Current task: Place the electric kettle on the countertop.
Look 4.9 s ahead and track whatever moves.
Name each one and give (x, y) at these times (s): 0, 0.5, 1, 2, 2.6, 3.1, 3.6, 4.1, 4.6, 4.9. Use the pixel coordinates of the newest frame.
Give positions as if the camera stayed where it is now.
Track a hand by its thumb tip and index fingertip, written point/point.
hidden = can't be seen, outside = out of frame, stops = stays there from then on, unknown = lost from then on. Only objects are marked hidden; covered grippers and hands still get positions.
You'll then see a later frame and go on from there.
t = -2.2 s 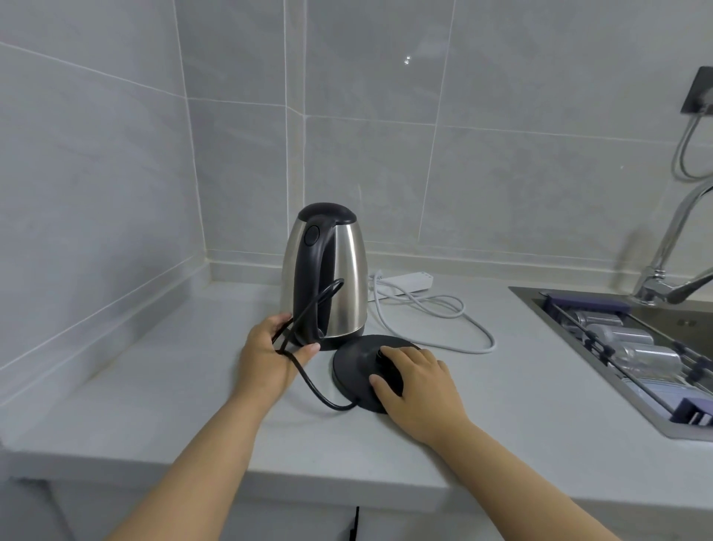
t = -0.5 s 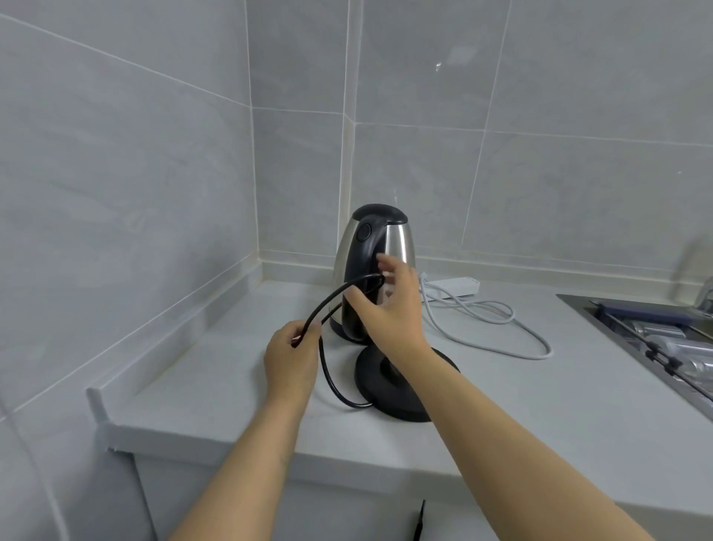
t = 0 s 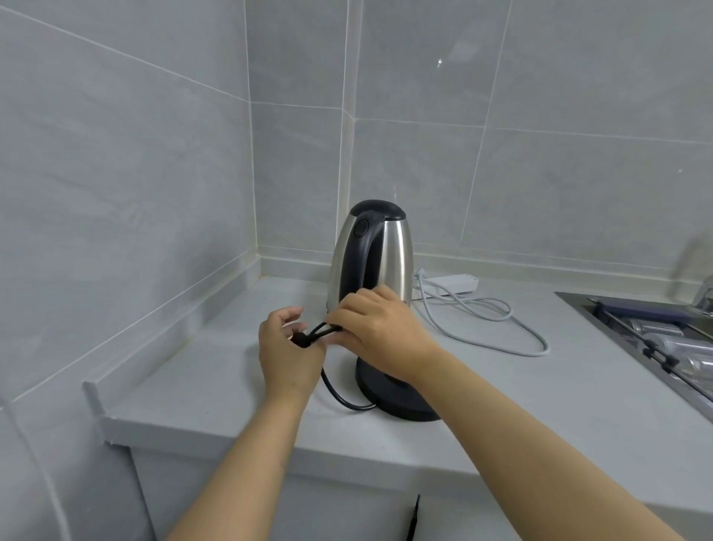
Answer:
stainless steel electric kettle: (371, 265) (371, 265) (371, 265) (371, 265) (371, 265) (371, 265) (371, 263) (368, 272) (386, 259) (411, 271)
left hand: (324, 337)/(301, 309) (335, 327)/(315, 299) (321, 315)/(317, 288) (332, 311)/(340, 284) (298, 299)/(300, 296) (271, 315)/(242, 304) (342, 327)/(329, 296) (311, 300)/(313, 310) (312, 299)/(313, 316) (310, 299)/(311, 320)
right hand: (329, 330)/(332, 319) (399, 287)/(392, 280) (405, 282)/(399, 278) (369, 289)/(372, 321) (343, 311)/(374, 272) (344, 316)/(366, 277) (347, 313)/(360, 285) (377, 291)/(386, 294) (410, 268)/(423, 291) (446, 288)/(451, 310)

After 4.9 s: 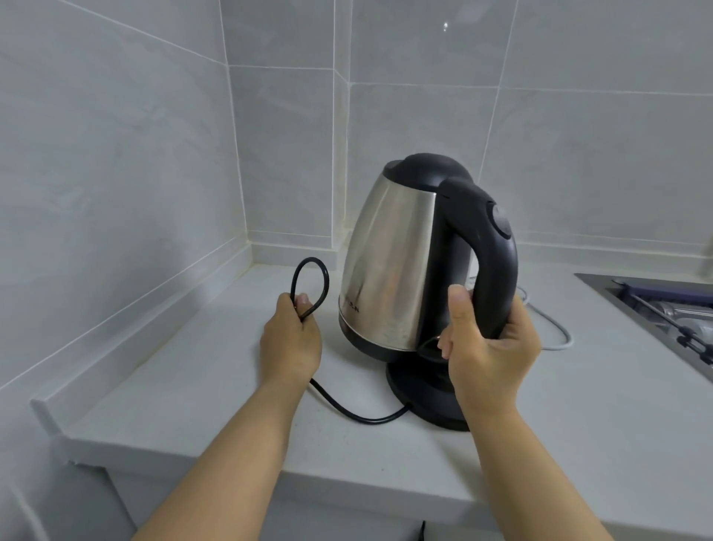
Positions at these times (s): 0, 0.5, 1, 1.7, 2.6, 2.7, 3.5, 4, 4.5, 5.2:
stainless steel electric kettle: (414, 259) (468, 269) (515, 324) (519, 336) (388, 280) (375, 271) (349, 249) (353, 249) (345, 246) (342, 245)
black round kettle base with cord: (435, 387) (435, 387) (435, 387) (435, 387) (370, 381) (354, 368) (316, 332) (334, 333) (327, 327) (330, 323)
left hand: (299, 293)/(302, 316) (302, 298)/(305, 311) (299, 297)/(302, 318) (299, 301)/(303, 318) (294, 320)/(249, 292) (283, 324)/(246, 291) (236, 331)/(230, 303) (276, 332)/(272, 300) (258, 264)/(275, 293) (271, 316)/(265, 323)
right hand: (458, 282)/(462, 307) (539, 303)/(535, 341) (602, 342)/(604, 394) (586, 366)/(602, 414) (392, 290)/(412, 301) (371, 282)/(390, 292) (331, 280)/(344, 282) (380, 281)/(399, 281) (354, 286)/(383, 279) (353, 286)/(379, 277)

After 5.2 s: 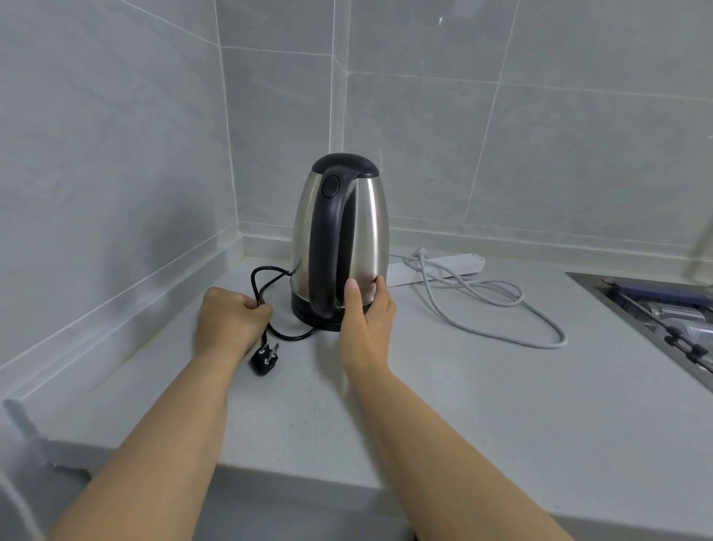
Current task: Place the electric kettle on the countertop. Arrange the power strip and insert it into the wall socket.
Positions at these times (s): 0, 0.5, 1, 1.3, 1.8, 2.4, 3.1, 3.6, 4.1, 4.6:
stainless steel electric kettle: (340, 239) (339, 237) (337, 235) (332, 234) (336, 233) (336, 233) (316, 231) stops
black round kettle base with cord: (326, 319) (327, 319) (319, 317) (321, 315) (328, 314) (334, 313) (315, 313) stops
left hand: (264, 310)/(257, 318) (260, 280)/(263, 304) (271, 304)/(252, 260) (275, 302)/(269, 279) (268, 279)/(258, 270) (284, 296)/(268, 276) (255, 288)/(237, 274) (259, 283)/(244, 252) (375, 331)/(394, 316) (413, 316)/(419, 283)
right hand: (350, 281)/(377, 272) (353, 283)/(375, 272) (330, 304)/(368, 274) (307, 322)/(361, 274) (370, 290)/(392, 293) (391, 276)/(394, 283) (358, 295)/(368, 291) (371, 298)/(387, 277) (407, 304)/(404, 293) (445, 308)/(445, 294)

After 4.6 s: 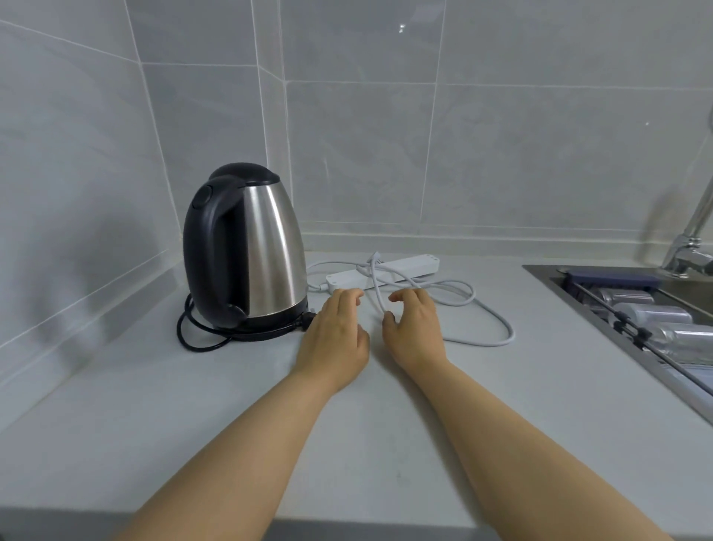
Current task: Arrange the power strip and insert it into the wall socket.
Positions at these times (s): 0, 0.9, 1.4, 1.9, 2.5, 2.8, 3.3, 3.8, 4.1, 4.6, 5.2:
white power strip with cable: (383, 273) (397, 267) (393, 279) (452, 333) (469, 300) (380, 247) (409, 276) (407, 292) (399, 312) (432, 313) (416, 247)
left hand: (355, 326)/(360, 292) (362, 285)/(342, 266) (381, 287)/(362, 275) (402, 339)/(398, 303) (398, 336)/(390, 299) (336, 284)/(344, 291) (368, 298)/(382, 312) (382, 319)/(371, 313) (384, 335)/(379, 314) (370, 306)/(321, 252) (396, 330)/(385, 293)
right hand: (391, 315)/(392, 299) (375, 288)/(405, 266) (414, 270)/(415, 275) (490, 276)/(498, 278) (490, 289)/(495, 292) (471, 273)/(469, 264) (470, 270)/(466, 260) (461, 284)/(452, 277) (433, 307)/(436, 253) (390, 317)/(399, 292) (374, 218)/(392, 202)

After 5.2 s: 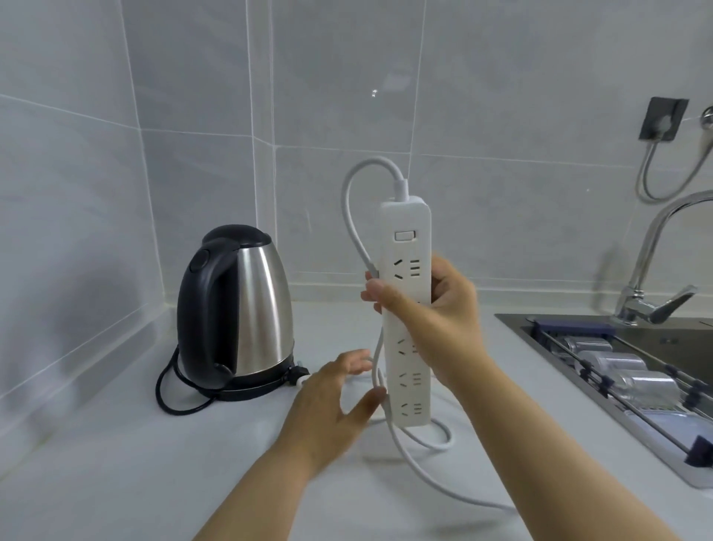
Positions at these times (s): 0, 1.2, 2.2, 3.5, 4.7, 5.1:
white power strip with cable: (405, 312) (579, 312) (604, 396) (429, 438) (510, 365) (507, 391)
left hand: (386, 389)/(373, 350) (327, 369)/(336, 363) (468, 537)/(434, 504) (304, 373)/(305, 392) (375, 422)/(377, 433) (389, 433)/(373, 448)
right hand: (368, 287)/(383, 271) (511, 244)/(519, 241) (532, 346)/(536, 333) (371, 416)/(377, 409) (506, 310)/(523, 317) (482, 337)/(493, 339)

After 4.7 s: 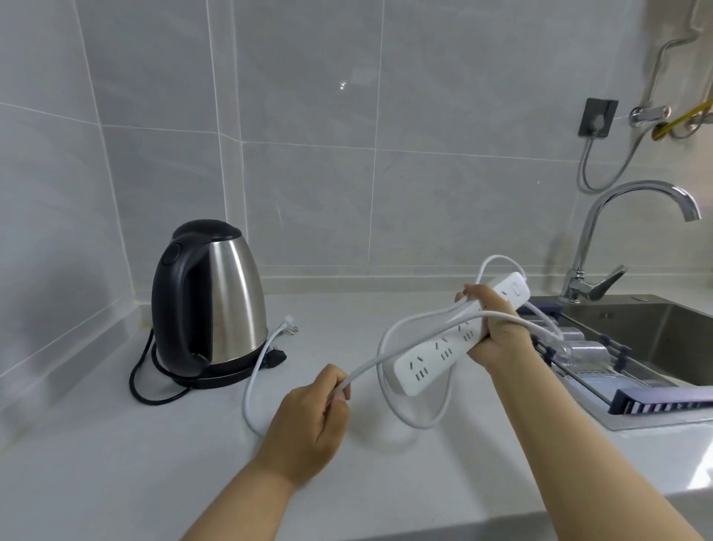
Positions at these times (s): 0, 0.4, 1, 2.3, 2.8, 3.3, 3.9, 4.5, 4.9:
white power strip with cable: (457, 337) (455, 359) (400, 354) (376, 363) (406, 400) (418, 406) (395, 413) (245, 411) (65, 413)
left hand: (342, 393)/(344, 403) (354, 401)/(340, 416) (423, 399)/(398, 347) (388, 334)/(407, 370) (417, 383)/(420, 416) (266, 397)/(250, 384) (223, 370)/(245, 351) outside outside
right hand: (455, 291)/(469, 295) (436, 316)/(445, 316) (370, 297)/(379, 289) (404, 301)/(360, 340) (372, 361)/(377, 354) (382, 364)/(386, 355) (348, 372)/(355, 359) (187, 375)/(198, 346) (15, 365)/(35, 320)

